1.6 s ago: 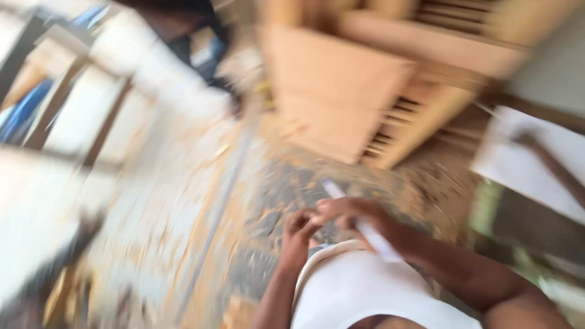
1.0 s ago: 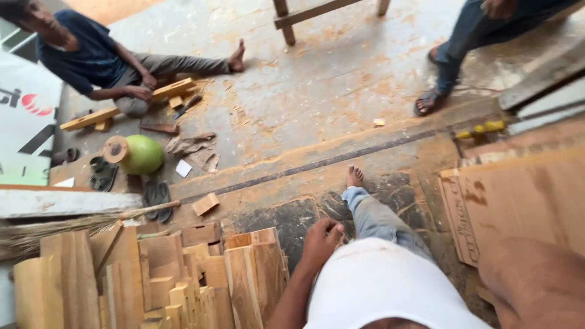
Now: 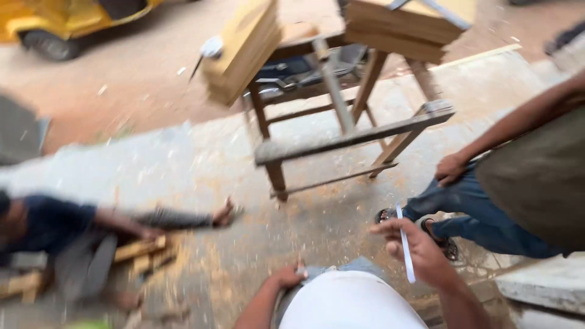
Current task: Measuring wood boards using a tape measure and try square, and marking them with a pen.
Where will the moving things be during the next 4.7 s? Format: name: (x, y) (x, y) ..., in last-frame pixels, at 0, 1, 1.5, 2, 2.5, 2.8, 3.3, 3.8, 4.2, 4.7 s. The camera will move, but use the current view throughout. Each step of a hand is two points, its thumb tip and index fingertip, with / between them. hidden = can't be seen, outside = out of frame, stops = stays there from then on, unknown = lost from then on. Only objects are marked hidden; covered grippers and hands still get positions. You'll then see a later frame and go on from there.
white ballpoint pen: (406, 245) (466, 75) (508, 84) (466, 96) (457, 114) (444, 147) (449, 152) (478, 49) (488, 31) (475, 68)
metal try square: (422, 5) (450, 5) outside (480, 18) (460, 36) (440, 77) (444, 85) outside (451, 9) (438, 5)
short yellow wooden board: (416, 9) outside outside (395, 14) (329, 11) (311, 97) (315, 114) (303, 88) (308, 86) (310, 72)
left hand: (309, 275)/(301, 267) (340, 53)/(328, 45) (356, 46)/(344, 42) (376, 61)/(366, 63) (316, 78)/(313, 62) (315, 128)/(318, 124) (320, 151)/(323, 142) (304, 119)/(299, 101) (307, 117)/(292, 94) (242, 78)/(230, 66)
right hand: (389, 246)/(380, 231) (460, 77)/(469, 63) (487, 79)/(507, 80) (447, 92)/(462, 89) (441, 104)/(453, 101) (426, 137)/(435, 135) (432, 142)/(446, 140) (463, 55)/(479, 41) (467, 48)/(480, 32) (455, 75)/(466, 67)

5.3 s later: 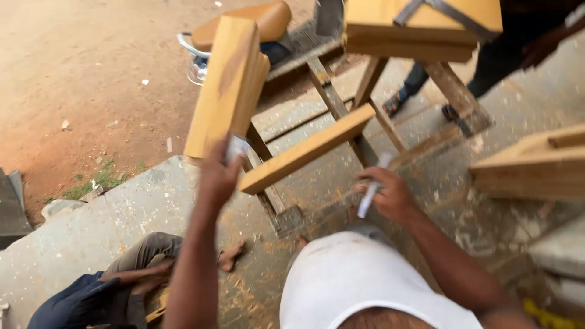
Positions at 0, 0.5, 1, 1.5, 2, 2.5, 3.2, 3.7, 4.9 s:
white ballpoint pen: (373, 187) (360, 155) (383, 116) (384, 112) (448, 75) (484, 42) (378, 186) (413, 160) (383, 177)
metal try square: (432, 5) (432, 5) (432, 5) (432, 5) (432, 5) (437, 3) (373, 116) (374, 120) (371, 114)
white tape measure with green blade: (235, 149) (244, 201) (213, 201) (210, 195) (176, 161) (189, 145) stops
short yellow wooden board: (308, 149) (308, 149) (308, 149) (308, 149) (308, 149) (308, 149) (287, 175) (288, 173) (283, 174)
left hand: (242, 158)/(227, 134) (254, 203)/(252, 189) (222, 195)/(220, 190) (222, 183)/(217, 181) (201, 151)/(189, 148) (262, 132)/(257, 125) (337, 146)/(323, 132) (329, 146)/(318, 136) (330, 142)/(318, 132)
right hand: (357, 189)/(359, 176) (350, 155)/(352, 145) (370, 123)/(376, 112) (375, 107)/(384, 103) (425, 79)/(443, 71) (470, 60)/(488, 42) (365, 192)/(375, 177) (398, 159)/(393, 152) (367, 175)/(368, 165)

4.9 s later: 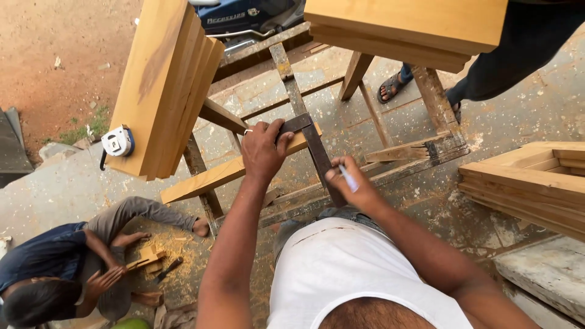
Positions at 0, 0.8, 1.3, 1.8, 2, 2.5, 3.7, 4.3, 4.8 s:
white ballpoint pen: (347, 177) (418, 23) (287, 190) (367, 115) (347, 104) (347, 104) (360, 86) (284, 165) (252, 167)
metal try square: (309, 131) outside (423, 40) stops
white tape measure with green blade: (117, 142) (111, 158) (255, 200) (171, 192) (169, 192) (171, 186) (179, 183) (194, 181) (198, 183)
left hand: (293, 135)/(281, 123) (131, 153)/(108, 139) (257, 204)/(249, 166) (183, 187)/(181, 183) (182, 185)/(180, 181) (184, 182)/(180, 179) (191, 178)/(186, 178) (210, 172)/(208, 173) (215, 174)/(212, 173)
right hand: (330, 174)/(334, 162) (398, 25)/(414, 12) (269, 196)/(266, 177) (347, 118)/(347, 111) (336, 112)/(336, 107) (332, 108)/(336, 108) (346, 87)/(346, 81) (262, 172)/(262, 169) (233, 174)/(231, 170)

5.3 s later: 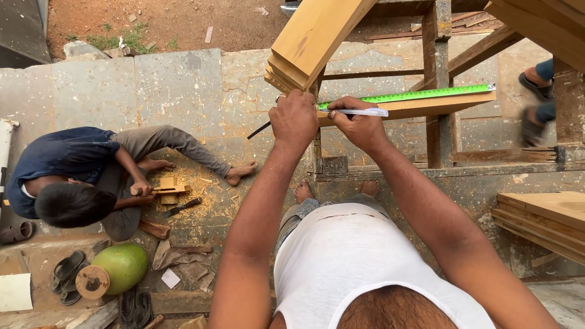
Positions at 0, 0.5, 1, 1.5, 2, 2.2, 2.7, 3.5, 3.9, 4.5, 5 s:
white ballpoint pen: (356, 111) (354, 112) (349, 126) (335, 131) (494, 130) outside outside (412, 148) (405, 112) (415, 108) (399, 84)
metal try square: outside outside outside outside outside outside outside (396, 124) (298, 129) (277, 148) (277, 145)
white tape measure with green blade: (302, 108) (300, 107) (298, 106) (283, 105) (287, 102) (265, 73) (263, 39) (284, 31) stops
short yellow wooden board: (402, 105) (402, 105) (402, 105) (402, 105) (402, 105) (402, 105) (402, 105) (402, 105) (373, 120) (368, 123) (364, 122)
left hand: (311, 107)/(307, 106) (309, 106)/(307, 105) (308, 106)/(306, 103) (290, 103)/(291, 104) (296, 99)/(291, 90) (286, 71)/(275, 60) (288, 30)/(270, 16) (385, 72)/(367, 54) (358, 102)/(348, 95) (352, 97)/(344, 95) (353, 97)/(345, 92)
right hand: (332, 114)/(331, 109) (332, 113)/(330, 109) (344, 122)/(343, 109) (331, 125)/(329, 109) (517, 91)/(507, 81) outside outside (393, 152)/(400, 139) (387, 120)/(395, 104) (393, 118)/(403, 99) (368, 85)/(369, 77)

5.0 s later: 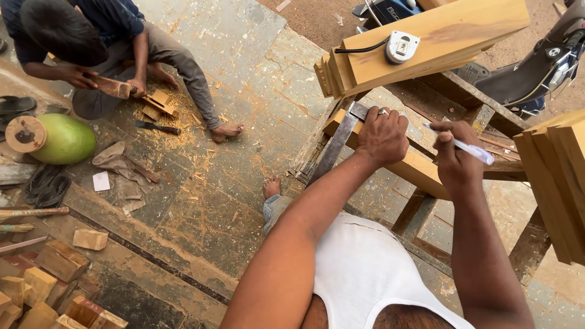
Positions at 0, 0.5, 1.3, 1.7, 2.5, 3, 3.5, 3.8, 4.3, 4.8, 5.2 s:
white ballpoint pen: (460, 144) (417, 107) (370, 90) (336, 135) (452, 219) outside (456, 183) (486, 196) (495, 184) (492, 186) (495, 197)
metal try square: (348, 122) (347, 120) (340, 131) (327, 156) (534, 171) outside outside stops
white tape measure with green blade: (401, 47) (401, 47) (401, 47) (401, 47) (401, 47) (389, 48) (453, 175) (384, 118) (352, 97) (353, 94) (349, 101)
short yellow wooden board: (402, 157) (395, 154) (395, 154) (387, 153) (403, 159) stops
left hand: (400, 134)/(397, 127) (402, 135)/(398, 125) (406, 137)/(402, 113) (415, 138)/(408, 113) (488, 181)/(502, 153) (376, 71)/(376, 37) (444, 191)/(461, 141) (379, 131)/(376, 117) (342, 101)/(342, 95) (342, 98)/(342, 93) (345, 105)/(350, 100)
right hand: (441, 129)/(436, 125) (395, 105)/(399, 107) (356, 97)/(359, 100) (348, 129)/(347, 123) (447, 204)/(463, 200) outside (439, 181)/(444, 167) (467, 184)/(471, 178) (480, 180)/(483, 179) (479, 180)/(482, 180) (486, 186)/(488, 185)

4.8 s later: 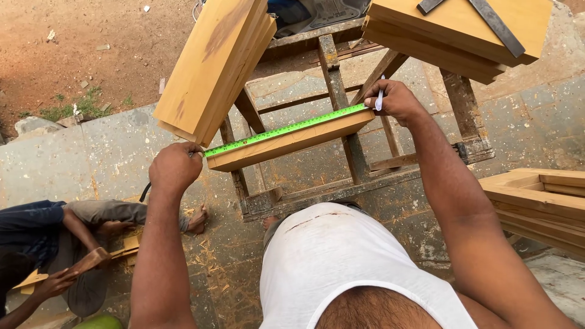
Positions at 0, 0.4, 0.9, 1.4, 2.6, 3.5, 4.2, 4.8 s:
white ballpoint pen: (379, 95) (390, 100) (399, 99) (385, 104) (390, 112) (373, 116) (378, 114) (378, 114)
white tape measure with green blade: (192, 154) (201, 156) (210, 156) (215, 150) (249, 138) stops
left hand: (196, 158)/(198, 150) (208, 156)/(210, 147) (223, 153)/(219, 150) (227, 150)/(222, 149) (255, 139)/(252, 139) stops
right hand: (367, 100)/(369, 98) (376, 100)/(378, 95) (384, 100)/(386, 96) (371, 105)/(372, 100) (372, 109)/(367, 109) (352, 119)/(349, 116) stops

